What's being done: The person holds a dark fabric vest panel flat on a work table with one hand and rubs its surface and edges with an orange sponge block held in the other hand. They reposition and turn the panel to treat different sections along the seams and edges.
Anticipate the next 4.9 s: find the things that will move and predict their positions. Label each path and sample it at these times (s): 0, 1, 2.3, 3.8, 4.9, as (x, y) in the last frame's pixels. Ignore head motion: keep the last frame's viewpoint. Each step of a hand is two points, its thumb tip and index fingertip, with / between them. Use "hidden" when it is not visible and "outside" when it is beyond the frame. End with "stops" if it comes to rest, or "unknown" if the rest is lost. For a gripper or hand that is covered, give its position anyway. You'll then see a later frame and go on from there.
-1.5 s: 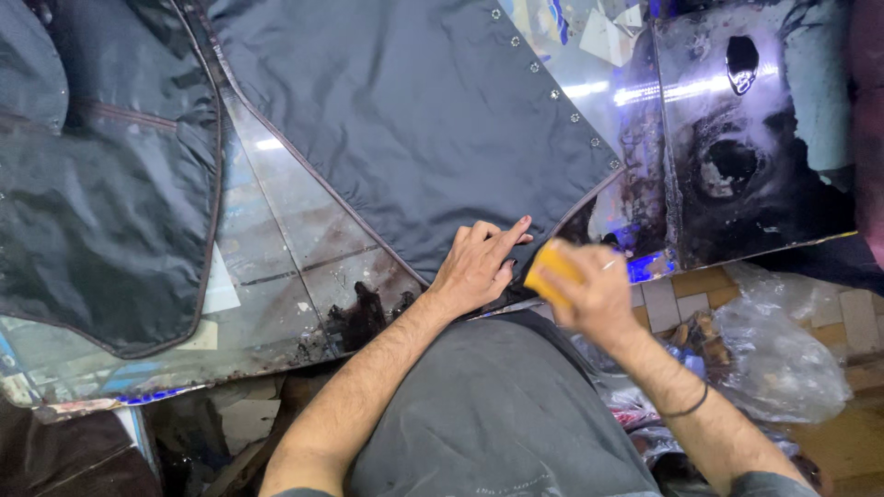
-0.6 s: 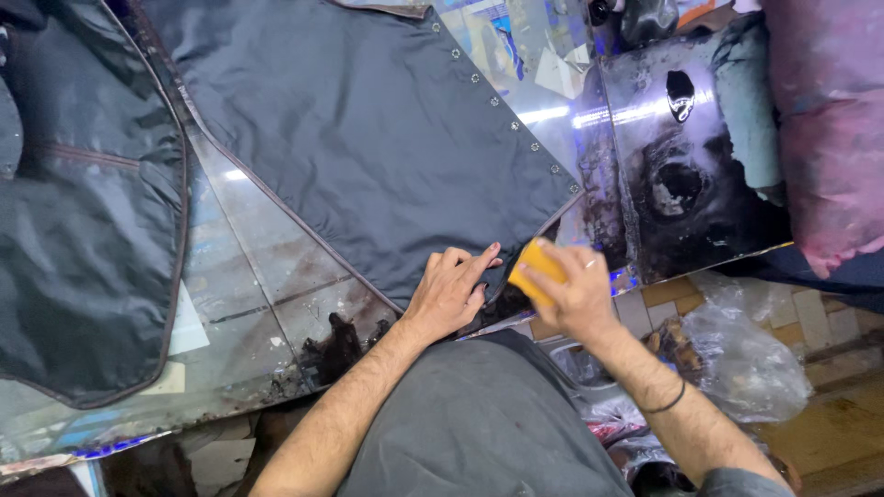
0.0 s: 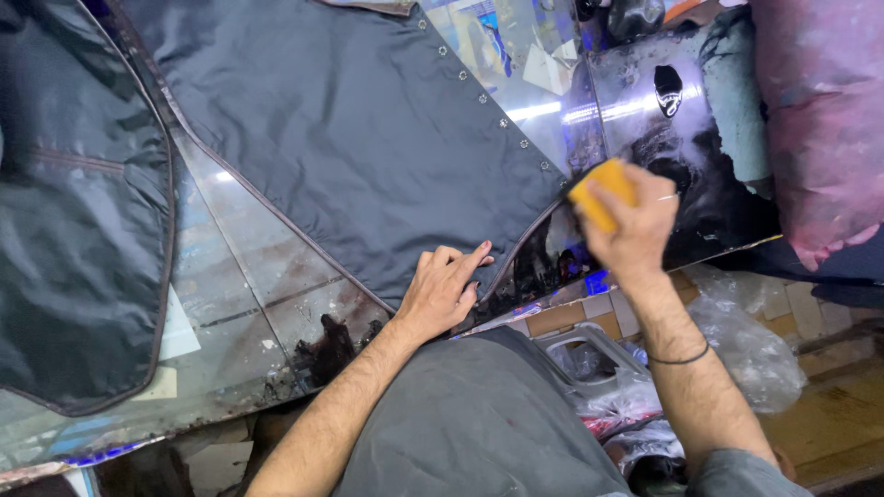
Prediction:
orange sponge block: (604, 193) (639, 211) (509, 288) (475, 355) (515, 329)
dark gray fabric vest with brown trim: (338, 145) (333, 137) (326, 127) (310, 128) (311, 137)
left hand: (470, 288)/(486, 241) (469, 295)/(493, 255) (459, 287)/(451, 243) (386, 306)/(385, 276) (378, 314)/(368, 281)
right hand: (581, 212)/(584, 189) (615, 211)/(639, 192) (496, 291)/(508, 266) (455, 335)/(477, 330) (499, 317)/(521, 313)

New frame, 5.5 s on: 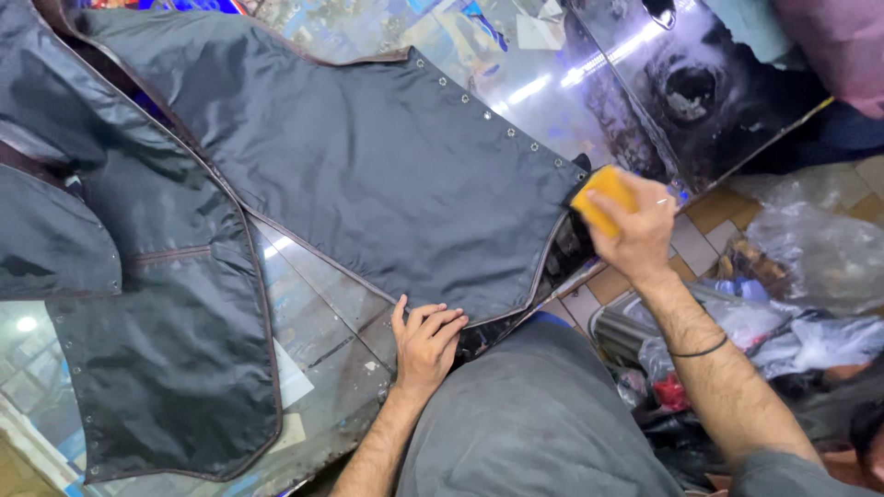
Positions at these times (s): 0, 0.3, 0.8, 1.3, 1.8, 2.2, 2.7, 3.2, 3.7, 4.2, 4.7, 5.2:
orange sponge block: (604, 199) (661, 126) (659, 143) (659, 143) (659, 143) (659, 143) (659, 143) (659, 143) (659, 143) (612, 130) (392, 78) (416, 70)
dark gray fabric vest with brown trim: (345, 173) (340, 200) (271, 292) (215, 317) (191, 318) (166, 262) (276, 136) (267, 166) (240, 165) (246, 154) (273, 173) (277, 172)
left hand: (459, 330)/(465, 318) (436, 344)/(443, 333) (338, 487)/(339, 476) outside (347, 434)/(339, 416) (259, 311)/(201, 317) (154, 212)/(79, 209) (286, 366)/(262, 373) (274, 327)/(249, 311) (374, 131)/(377, 101) (388, 127)/(377, 92) (386, 126)/(380, 95)
right hand: (598, 213)/(604, 188) (632, 147)/(652, 122) (436, 185)/(426, 146) (227, 138)/(215, 127) (94, 123)/(93, 137) (129, 19)/(121, 22) (417, 15)/outside outside (577, 102)/(604, 67) (599, 127)/(632, 100) (435, 83)/(437, 60) (446, 83)/(455, 62)

